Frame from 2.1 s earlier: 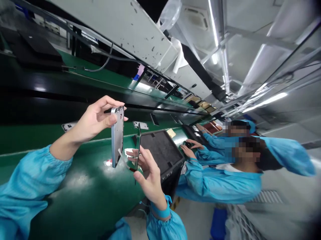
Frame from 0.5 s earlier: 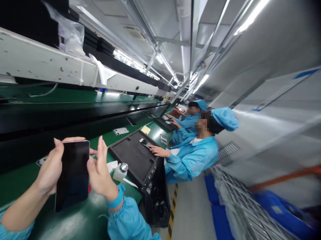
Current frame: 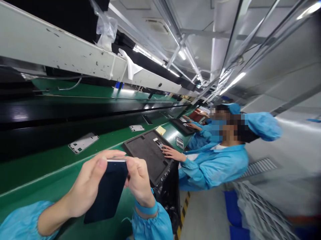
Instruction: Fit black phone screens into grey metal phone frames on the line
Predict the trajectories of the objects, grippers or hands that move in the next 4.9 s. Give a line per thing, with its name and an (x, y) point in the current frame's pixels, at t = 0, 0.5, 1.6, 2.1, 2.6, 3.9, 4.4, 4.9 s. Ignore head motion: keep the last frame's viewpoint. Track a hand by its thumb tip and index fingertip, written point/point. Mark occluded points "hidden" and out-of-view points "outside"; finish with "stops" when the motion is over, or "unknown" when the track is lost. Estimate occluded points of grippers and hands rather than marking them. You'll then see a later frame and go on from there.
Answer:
grey metal phone frame: (106, 191) (81, 158) (86, 150) (132, 125) hidden hidden hidden hidden
black phone screen: (106, 191) (83, 157) (88, 151) (130, 125) hidden hidden hidden hidden
grey metal phone frame: hidden hidden hidden hidden hidden (90, 147) (101, 157) (120, 173)
black phone screen: (160, 144) (160, 144) (160, 144) (165, 140) (161, 146) hidden hidden hidden
left hand: (107, 157)/(123, 155) (60, 116)/(79, 121) (53, 121)/(83, 118) (126, 109)/(130, 111) unknown
right hand: (126, 156)/(120, 178) (103, 179)/(94, 205) (85, 185)/(86, 195) (165, 142)/(162, 148) (164, 149)/(168, 147) unknown

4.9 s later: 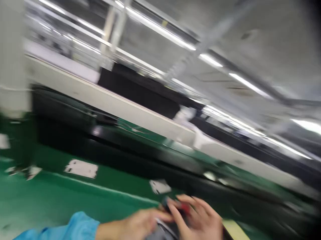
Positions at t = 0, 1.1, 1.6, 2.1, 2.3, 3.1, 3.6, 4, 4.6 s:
grey metal phone frame: (161, 232) (131, 181) (141, 217) (143, 208) (144, 194) (145, 191) (142, 189) (142, 186) (142, 187)
black phone screen: hidden (150, 157) (181, 195) outside (174, 216) (163, 203) (160, 211) (162, 206) (165, 205)
left hand: (148, 214)/(164, 204) (133, 151)/(143, 154) (146, 174)/(165, 189) (140, 165)/(160, 180) (140, 160)/(151, 163) (140, 167)/(149, 164) (136, 170)/(146, 167) (141, 170)/(147, 162) (146, 169)/(148, 164)

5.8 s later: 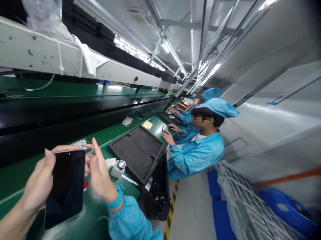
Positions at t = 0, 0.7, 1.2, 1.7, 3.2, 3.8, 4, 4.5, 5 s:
grey metal phone frame: (65, 188) (59, 186) (48, 188) (66, 155) (123, 120) hidden hidden hidden hidden
black phone screen: (65, 188) (58, 188) (48, 190) (68, 155) (125, 119) (130, 120) stops
grey metal phone frame: (127, 121) (127, 121) (127, 121) (127, 121) (127, 121) (127, 121) (127, 121) (145, 110) (106, 155)
left hand: (54, 145)/(76, 148) (43, 145)/(59, 144) (31, 144)/(44, 144) (14, 137)/(53, 125) (127, 111)/(123, 110) (138, 122)/(131, 114) (144, 123)/(136, 114) (143, 114)/(138, 106) (116, 114)/(127, 121)
right hand: (84, 163)/(76, 153) (82, 187)/(73, 204) (74, 210)/(83, 215) (66, 189)/(81, 201) (148, 143)/(152, 139) (150, 144)/(156, 142) (151, 148)/(157, 144) (155, 146)/(158, 144) (163, 135)/(167, 132)

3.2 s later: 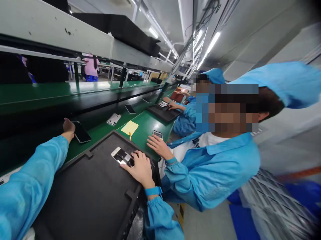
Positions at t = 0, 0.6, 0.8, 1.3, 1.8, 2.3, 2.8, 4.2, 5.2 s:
black phone screen: (80, 132) (90, 131) stops
grey metal phone frame: (114, 119) (114, 119) (114, 119) (115, 119) outside outside (33, 211) outside outside
black phone screen: (123, 158) (127, 158) (127, 160) (130, 162) outside hidden hidden hidden hidden
left hand: (85, 117)/(81, 116) (108, 130)/(99, 119) (122, 128)/(112, 117) (115, 117)/(108, 107) unknown
right hand: (120, 165)/(128, 156) (125, 165)/(135, 160) (128, 171)/(138, 162) (132, 170)/(137, 165) unknown

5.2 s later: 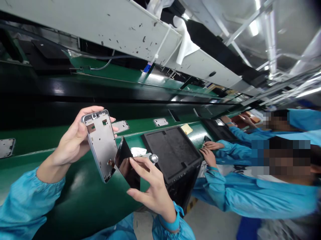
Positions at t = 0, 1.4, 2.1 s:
grey metal phone frame: (102, 145) (105, 152) (121, 180)
black phone screen: (127, 165) (105, 152) (121, 180)
left hand: (85, 118)/(103, 111) (102, 119)/(117, 123) (132, 149)/(133, 150)
right hand: (125, 193)/(126, 159) (115, 153)/(117, 131) (144, 149)/(135, 164)

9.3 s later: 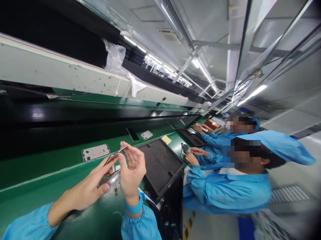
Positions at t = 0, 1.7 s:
grey metal phone frame: (111, 181) (85, 166)
black phone screen: (114, 159) (125, 157)
left hand: (109, 185)/(118, 157) (66, 139)/(86, 130)
right hand: (120, 152)/(127, 148) (127, 169)/(120, 155)

